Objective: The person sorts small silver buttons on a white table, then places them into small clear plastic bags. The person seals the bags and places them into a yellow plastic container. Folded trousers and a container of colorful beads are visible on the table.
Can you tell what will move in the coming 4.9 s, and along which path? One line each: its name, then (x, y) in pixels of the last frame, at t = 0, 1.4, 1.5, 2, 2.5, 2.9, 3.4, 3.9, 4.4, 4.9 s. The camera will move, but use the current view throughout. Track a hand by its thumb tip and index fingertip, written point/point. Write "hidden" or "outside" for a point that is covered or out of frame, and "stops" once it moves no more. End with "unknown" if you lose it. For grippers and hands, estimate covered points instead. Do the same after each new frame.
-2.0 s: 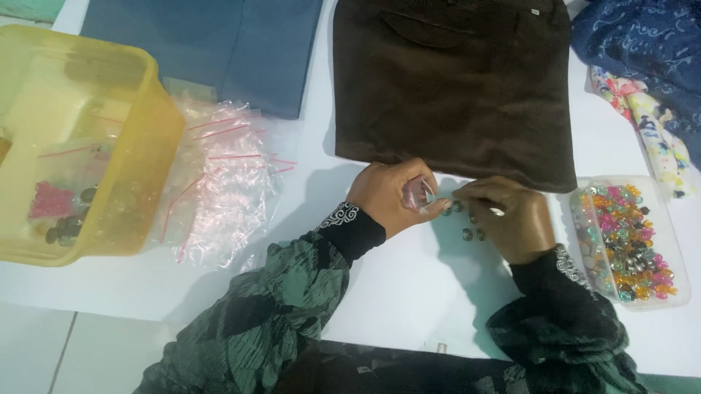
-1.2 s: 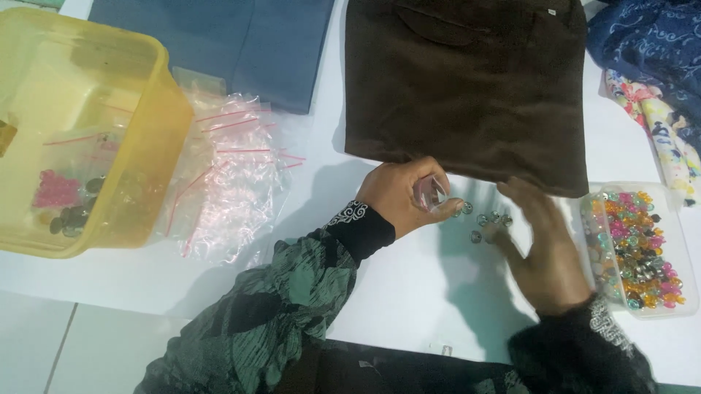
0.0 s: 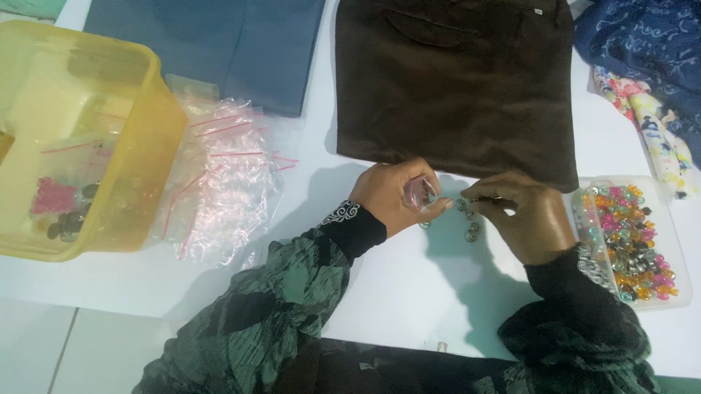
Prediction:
small clear zip bag: (419, 194) (419, 195) (420, 195) (422, 197) (417, 190) (415, 184) (415, 184) (413, 181) (467, 187) (460, 177)
bunch of small silver buttons: (470, 216) (464, 213) (465, 207) (425, 185) hidden hidden hidden hidden (459, 203) (458, 191)
small silver button: (425, 223) (425, 223) (425, 223) (425, 223) (425, 223) (434, 215) (447, 203) hidden hidden hidden
left hand: (450, 207)/(431, 196) (448, 209)/(432, 197) (450, 209)/(432, 197) (448, 209)/(436, 191) (449, 204)/(430, 191) (447, 196)/(430, 186) (448, 195)/(431, 187) (435, 198)/(436, 180) (449, 187)/(449, 185) (460, 208)/(447, 192)
right hand: (476, 203)/(469, 193) (473, 217)/(461, 212) (474, 211)/(464, 204) (438, 184)/(429, 179) (446, 184)/(443, 179) (430, 223)/(424, 224) (454, 210)/(446, 206) (421, 187)/(422, 174) (481, 168)/(490, 142) (481, 181)/(478, 179)

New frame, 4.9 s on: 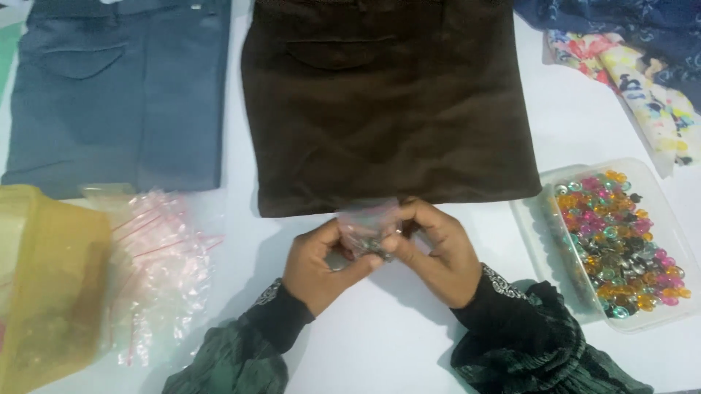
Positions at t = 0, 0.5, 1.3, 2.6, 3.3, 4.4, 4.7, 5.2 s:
small clear zip bag: (369, 230) (371, 226) (385, 230) (371, 249) (368, 247) (365, 215) (365, 209) (383, 222)
bunch of small silver buttons: (370, 245) (370, 243) (378, 247) (371, 264) (368, 258) (367, 222) (371, 225) (383, 242)
left hand: (379, 260)/(366, 243) (373, 259)/(363, 231) (371, 245)/(368, 229) (359, 237)/(355, 234) (358, 241)/(357, 238) (339, 221)/(353, 207) (363, 243)/(360, 204) (366, 248)/(363, 209)

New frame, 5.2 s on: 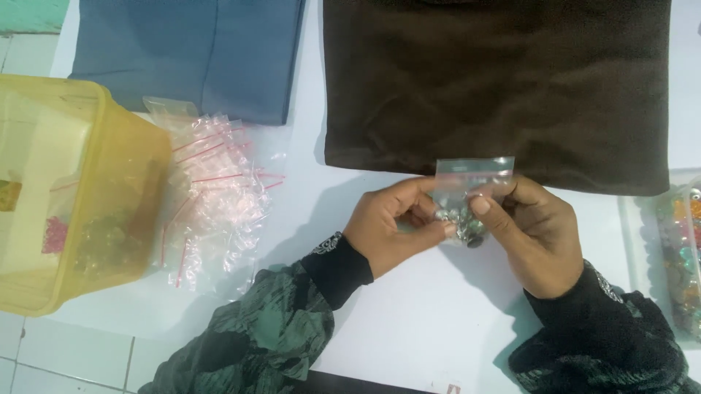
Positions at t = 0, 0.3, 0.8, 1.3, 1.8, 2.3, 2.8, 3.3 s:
small clear zip bag: (469, 201) (452, 216) (451, 222) (475, 208) (416, 214) outside (83, 230) hidden
bunch of small silver buttons: (463, 224) (443, 233) (441, 235) (470, 237) (414, 247) outside (87, 241) hidden
left hand: (451, 228)/(454, 183) (441, 207)/(446, 201) (439, 208)/(442, 210) (452, 234)/(455, 210) (378, 272)/(383, 201) outside (48, 220)/(62, 205) (12, 272)/outside
right hand: (476, 207)/(469, 198) (467, 216)/(466, 203) (481, 208)/(480, 213) (492, 200)/(499, 195) (436, 200)/(452, 188) outside (27, 214)/(29, 199) (193, 328)/(172, 288)

